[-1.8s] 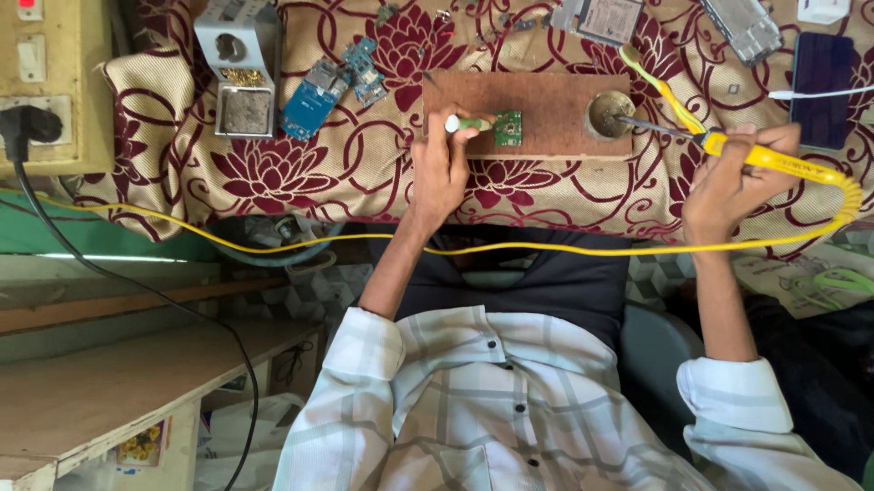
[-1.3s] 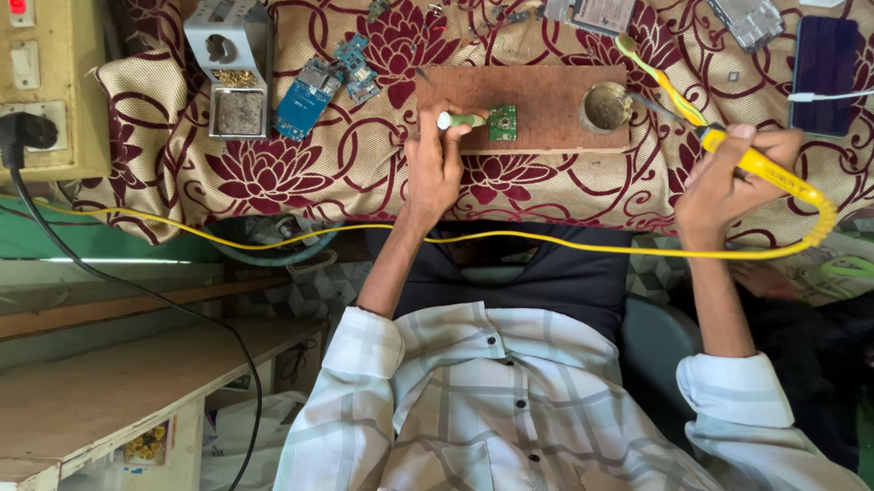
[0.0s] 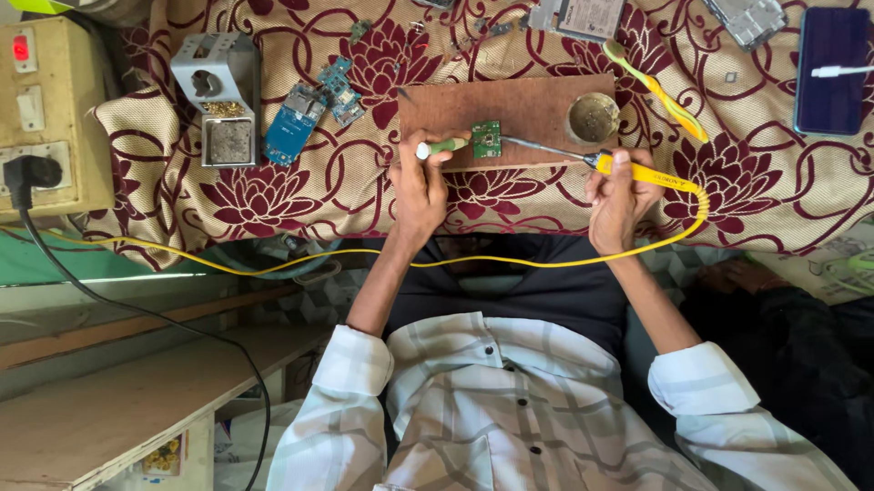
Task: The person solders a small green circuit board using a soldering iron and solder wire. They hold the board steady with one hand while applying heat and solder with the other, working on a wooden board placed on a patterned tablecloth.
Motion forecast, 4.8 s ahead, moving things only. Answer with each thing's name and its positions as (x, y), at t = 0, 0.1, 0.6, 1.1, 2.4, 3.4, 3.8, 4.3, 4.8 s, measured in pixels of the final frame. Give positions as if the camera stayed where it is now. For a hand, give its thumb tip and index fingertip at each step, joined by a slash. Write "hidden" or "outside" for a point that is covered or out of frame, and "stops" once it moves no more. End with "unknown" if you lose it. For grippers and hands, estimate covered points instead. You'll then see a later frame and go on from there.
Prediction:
yellow soldering iron: (617, 168) (616, 168) (607, 179) (605, 179) (608, 188) (603, 186) (604, 187) (612, 184) (615, 181)
green screwdriver with white cap: (441, 146) (440, 150) (446, 147) (445, 150) (441, 137) (444, 120) (433, 132) (436, 130) (432, 138)
left hand: (439, 147)/(433, 140) (439, 147)/(435, 141) (438, 150)/(438, 139) (436, 152)/(438, 141) (429, 141)/(432, 116) (430, 135)/(445, 110) (425, 135)/(431, 127) (428, 131)/(434, 122) (427, 137)/(432, 130)
right hand: (621, 156)/(611, 166) (623, 157)/(613, 167) (611, 167)/(601, 165) (606, 171)/(600, 165) (611, 178)/(607, 179) (606, 179)/(601, 180) (610, 177)/(603, 179) (621, 175)/(612, 177) (623, 171)/(615, 178)

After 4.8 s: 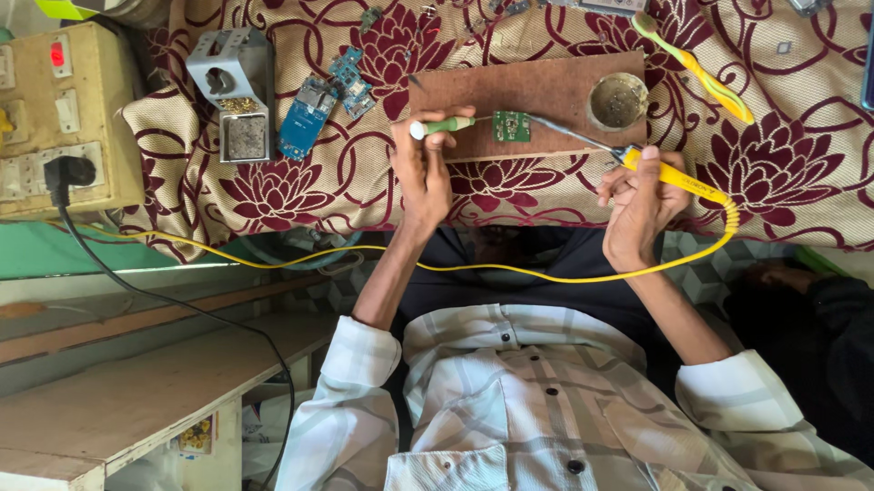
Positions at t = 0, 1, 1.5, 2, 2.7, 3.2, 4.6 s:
yellow soldering iron: (645, 165) (636, 170) (635, 173) (637, 171) (635, 169) (632, 174) (611, 110)
green screwdriver with white cap: (441, 125) (445, 124) (452, 126) (460, 130) (460, 134) stops
small green circuit board: (511, 125) (507, 134) (509, 132) (510, 132) (506, 131) (496, 135) (489, 138)
left hand: (436, 125)/(441, 117) (436, 126)/(440, 113) (443, 128)/(445, 114) (448, 139)/(455, 123) (446, 148)/(455, 129) stops
right hand: (653, 154)/(645, 162) (642, 159)/(631, 161) (642, 162)/(632, 163) (644, 161)/(634, 162) (640, 160)/(632, 166) (634, 162)/(633, 168) (591, 91)/(620, 127)

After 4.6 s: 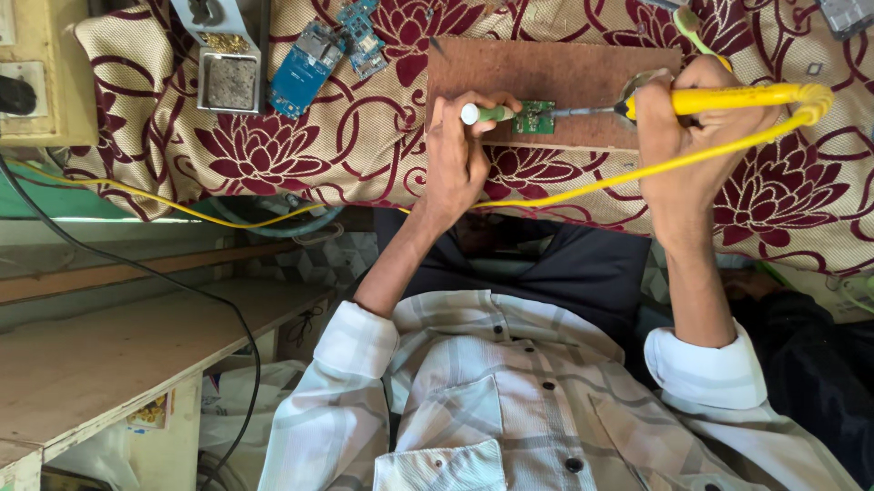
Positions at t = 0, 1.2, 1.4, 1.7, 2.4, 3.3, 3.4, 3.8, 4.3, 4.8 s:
yellow soldering iron: (672, 104) (655, 116) (658, 118) (667, 104) (674, 66) (663, 141) (662, 133) (642, 175) (649, 171) (677, 163)
green screwdriver with white cap: (489, 113) (492, 112) (491, 109) (491, 101) (488, 94) (486, 101) (488, 97) (487, 98) (484, 97) (492, 95)
left hand: (469, 126)/(487, 102) (473, 122)/(490, 100) (475, 118)/(491, 96) (476, 110)/(490, 88) (472, 104)/(486, 86) (471, 107)/(482, 92) (471, 108)/(482, 93) (469, 108)/(480, 89) (465, 104)/(478, 85) (476, 105)/(485, 87)
right hand: (654, 79)/(678, 125) (630, 95)/(651, 139) (636, 93)/(654, 124) (646, 77)/(665, 118) (657, 47)/(690, 61) (646, 115)/(653, 149) (644, 108)/(650, 137) (628, 149)/(638, 177) (643, 151)/(644, 169) (681, 142)/(679, 155)

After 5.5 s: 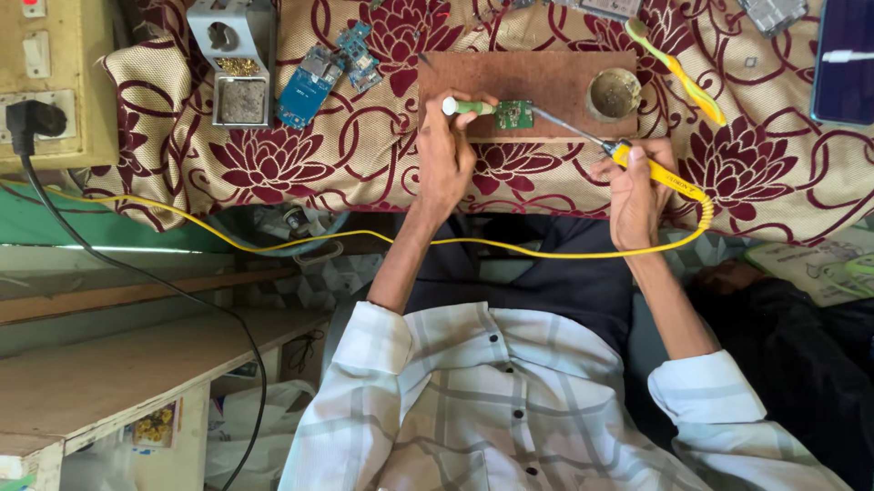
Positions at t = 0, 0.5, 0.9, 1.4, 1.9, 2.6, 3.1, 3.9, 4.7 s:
yellow soldering iron: (634, 162) (610, 181) (593, 199) (594, 203) (610, 189) (752, 143) (719, 154) (699, 166) (625, 156)
right hand: (639, 151)/(635, 149) (602, 170)/(609, 174) (576, 193)/(587, 183) (582, 198)/(591, 187) (601, 185)/(608, 177) (745, 137)/(770, 120) (718, 140)/(715, 153) (696, 158)/(711, 137) (627, 159)/(622, 139)

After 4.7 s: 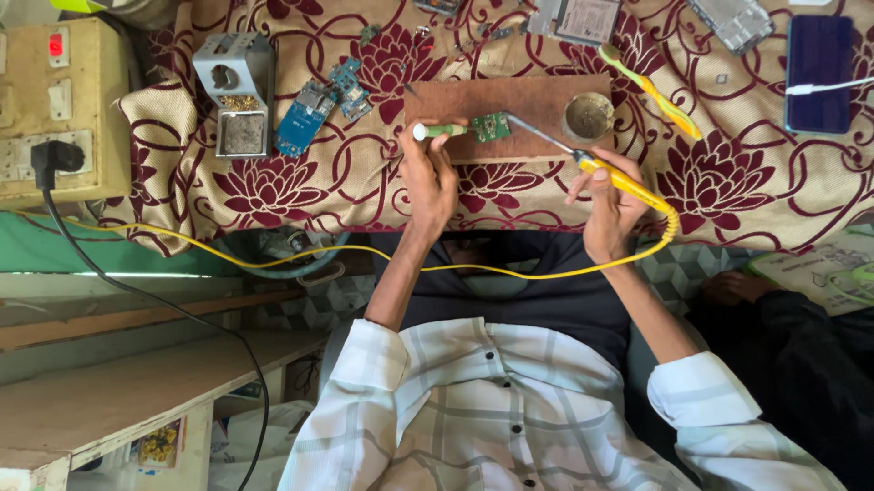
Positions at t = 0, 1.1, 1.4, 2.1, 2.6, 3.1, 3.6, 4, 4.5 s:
green screwdriver with white cap: (440, 130) (447, 137) (445, 136) (448, 139) stops
left hand: (435, 136)/(431, 121) (445, 142)/(442, 128) (444, 144)/(441, 127) (447, 147)/(444, 132) stops
right hand: (599, 173)/(595, 154) (600, 167)/(588, 167) (604, 168)/(591, 165) (599, 170)/(589, 168) (598, 170)/(589, 173) (615, 169)/(601, 168) (605, 174)/(592, 171) stops

